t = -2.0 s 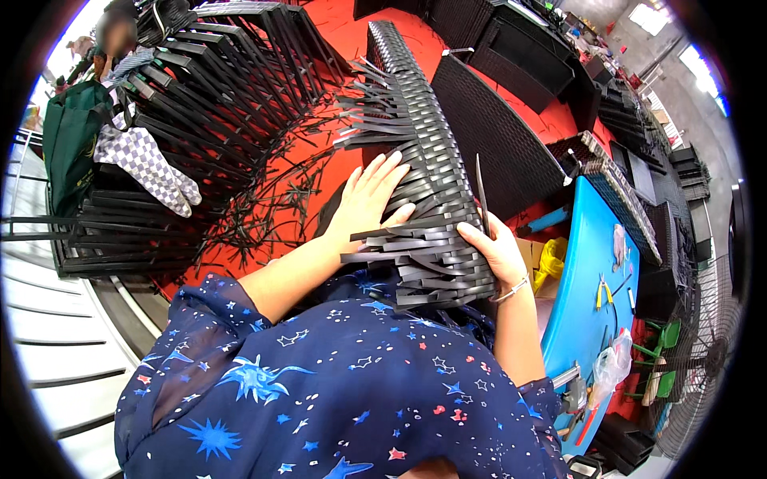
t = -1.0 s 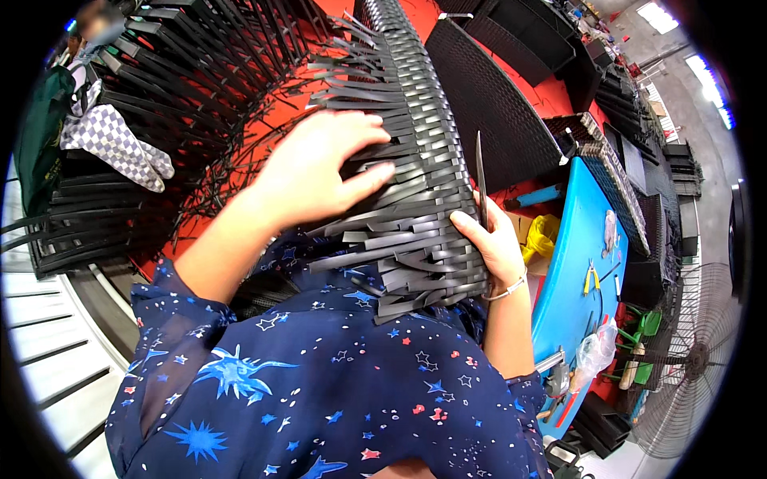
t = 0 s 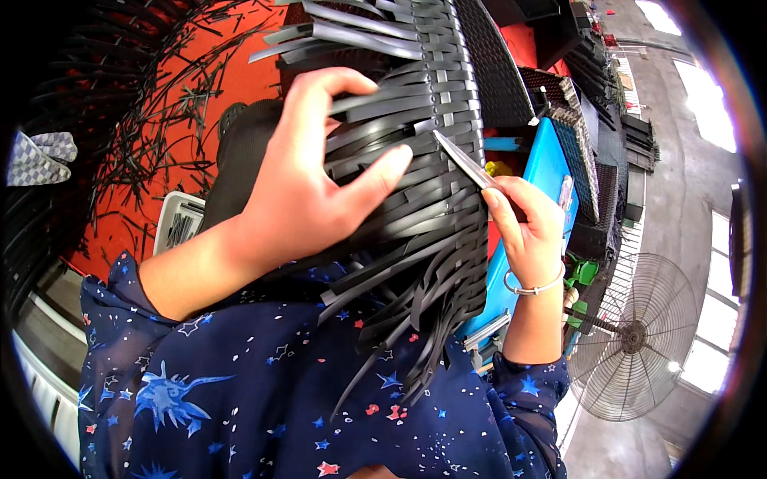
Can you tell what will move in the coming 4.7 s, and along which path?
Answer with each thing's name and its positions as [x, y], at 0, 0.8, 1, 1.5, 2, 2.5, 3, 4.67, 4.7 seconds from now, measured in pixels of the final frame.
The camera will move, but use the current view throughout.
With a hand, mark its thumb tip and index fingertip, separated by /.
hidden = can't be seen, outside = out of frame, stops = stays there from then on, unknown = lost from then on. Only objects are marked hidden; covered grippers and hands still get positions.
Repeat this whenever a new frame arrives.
black woven rattan panel with loose strip ends: [431, 138] [441, 157] [442, 161] [444, 167] [440, 178] [437, 182] [436, 183] [419, 161] [418, 159]
pointed metal weaving tool: [473, 171] [510, 175] [512, 174] [517, 180] [513, 179] [493, 192] [513, 183] [503, 151] [512, 151]
left hand: [395, 161]/[373, 89] [400, 164]/[398, 153] [399, 168]/[390, 159] [399, 174]/[391, 182] [401, 191]/[385, 202] [397, 195]/[384, 200] [398, 192]/[381, 199] [370, 169]/[372, 168] [369, 170]/[369, 169]
right hand: [481, 195]/[491, 186] [531, 197]/[553, 181] [546, 194]/[560, 171] [543, 198]/[561, 181] [539, 196]/[553, 181] [535, 203]/[539, 176] [544, 199]/[556, 179] [507, 179]/[514, 168] [520, 174]/[528, 164]

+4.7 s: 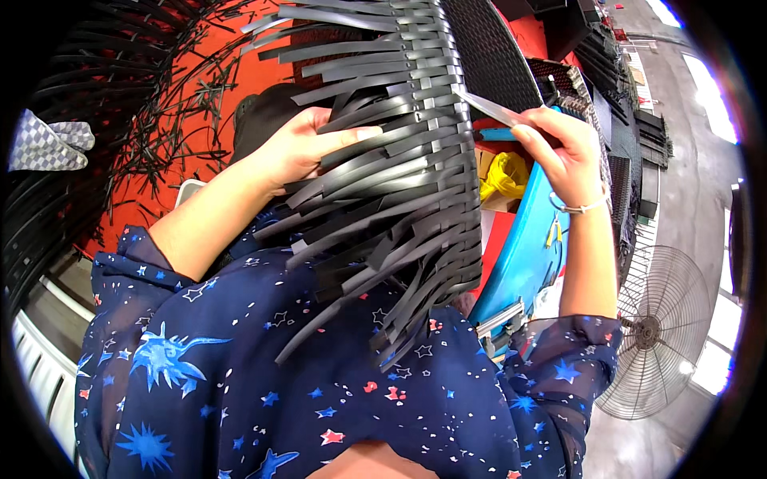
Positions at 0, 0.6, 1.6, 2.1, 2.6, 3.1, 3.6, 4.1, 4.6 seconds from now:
pointed metal weaving tool: [497, 114] [479, 127] [482, 118] [475, 112] [482, 116] [477, 118] [464, 130] [526, 129] [477, 127]
left hand: [369, 133]/[372, 137] [369, 137]/[371, 144] [358, 157]/[362, 127] [343, 111]/[357, 104] [355, 125]/[332, 153] [357, 134]/[339, 153] [357, 127]/[345, 139] [352, 143]/[346, 145] [355, 135]/[356, 135]
right hand: [506, 133]/[514, 126] [493, 139]/[521, 129] [493, 135]/[545, 133] [489, 125]/[535, 118] [497, 129]/[544, 119] [491, 132]/[534, 118] [466, 144]/[503, 148] [518, 147]/[517, 170] [493, 140]/[541, 142]

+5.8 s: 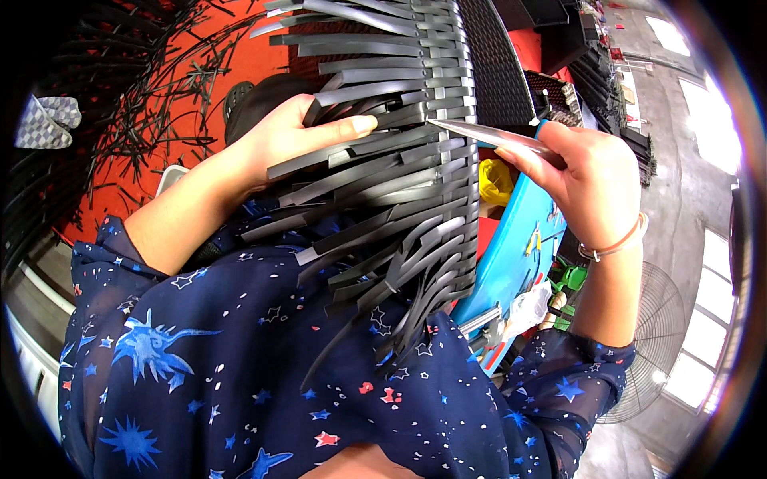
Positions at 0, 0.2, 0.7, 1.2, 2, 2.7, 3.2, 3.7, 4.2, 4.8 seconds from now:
black woven rattan panel with loose strip ends: [422, 129] [422, 129] [420, 125] [409, 119] [409, 104] [413, 107] [407, 120] [403, 123] [405, 120] [403, 116]
pointed metal weaving tool: [494, 137] [494, 136] [478, 140] [471, 131] [449, 115] [438, 106] [479, 126] [471, 128] [470, 126] [462, 125]
left hand: [373, 124]/[371, 129] [372, 126]/[367, 132] [374, 119]/[371, 117] [359, 111]/[352, 112] [340, 113]/[342, 89] [378, 96]/[380, 121] [370, 110]/[350, 142] [371, 113]/[326, 148] [367, 126]/[379, 132] [392, 106]/[376, 134]
right hand: [503, 156]/[557, 164] [502, 157]/[555, 162] [483, 161]/[522, 171] [476, 151]/[520, 164] [455, 134]/[492, 151] [445, 126]/[475, 148] [487, 143]/[533, 150] [478, 146]/[531, 151] [475, 144]/[526, 150] [471, 146]/[514, 149]

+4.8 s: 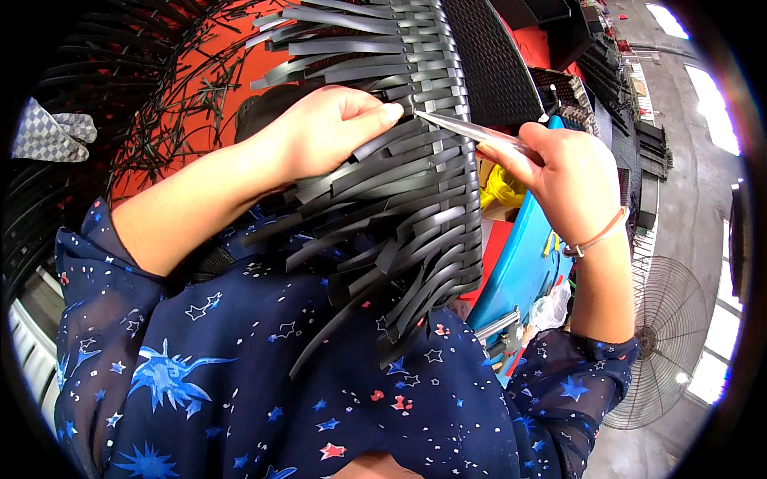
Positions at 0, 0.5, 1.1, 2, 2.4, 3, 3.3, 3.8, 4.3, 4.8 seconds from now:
black woven rattan panel with loose strip ends: [415, 126] [413, 126] [416, 125] [426, 121] [428, 121] [431, 125] [430, 126] [431, 125] [432, 125] [434, 118]
pointed metal weaving tool: [477, 133] [474, 133] [473, 139] [477, 139] [498, 134] [492, 142] [494, 139] [485, 131] [489, 137] [487, 138]
left hand: [402, 116]/[388, 145] [394, 120]/[381, 154] [401, 119]/[383, 155] [413, 120]/[395, 151] [415, 114]/[394, 158] [422, 122]/[403, 158] [420, 124]/[400, 156] [420, 122]/[393, 156] [420, 124]/[403, 156] [428, 107]/[408, 150]
right hand: [486, 156]/[531, 157] [483, 152]/[532, 157] [475, 156]/[519, 167] [482, 159]/[494, 176] [507, 153]/[551, 163] [504, 157]/[541, 172] [507, 154]/[543, 170] [496, 146]/[528, 167] [499, 153]/[532, 169] [488, 156]/[527, 171]

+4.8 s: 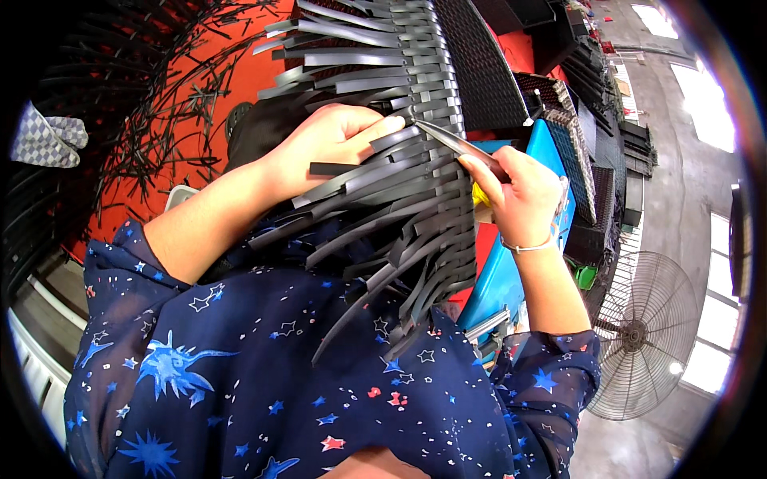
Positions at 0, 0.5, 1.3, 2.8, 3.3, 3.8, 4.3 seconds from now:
black woven rattan panel with loose strip ends: [410, 129] [407, 125] [381, 170] [431, 141] [437, 158] [429, 151] [415, 138]
pointed metal weaving tool: [460, 146] [479, 135] [494, 231] [486, 225] [490, 233] [494, 228] [493, 226]
left hand: [404, 121]/[386, 159] [384, 140]/[388, 140] [252, 87]/[259, 99] [410, 231]/[447, 220] [413, 256]/[441, 253] [405, 244]/[438, 241] [398, 316]/[428, 250]
right hand: [461, 162]/[498, 175] [472, 153]/[462, 175] [462, 255]/[461, 220] [444, 228]/[456, 202] [451, 241]/[459, 211] [454, 231]/[455, 210] [444, 230]/[453, 212]

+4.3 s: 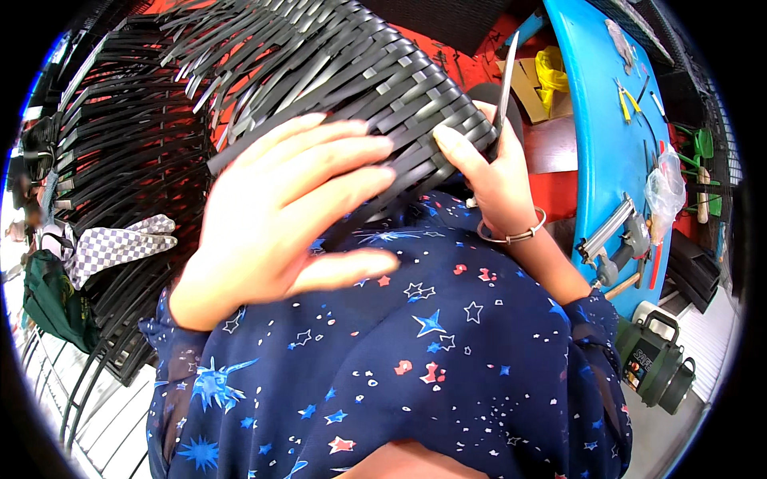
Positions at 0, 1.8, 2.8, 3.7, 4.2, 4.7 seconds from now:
black woven rattan panel with loose strip ends: [330, 72] [215, 64] [344, 76] [342, 62] [340, 38] [352, 63]
pointed metal weaving tool: [505, 96] [540, 54] [512, 128] [553, 85] [550, 82] [547, 79]
left hand: [383, 265]/[379, 169] [269, 249]/[265, 107] outside [158, 68]/[166, 15] [188, 46]/[210, 2] [155, 106]/[173, 40]
right hand: [436, 134]/[452, 110] [518, 100]/[500, 57] [438, 181]/[472, 120] [512, 105]/[519, 84] [546, 87]/[535, 75] [509, 101]/[513, 76]

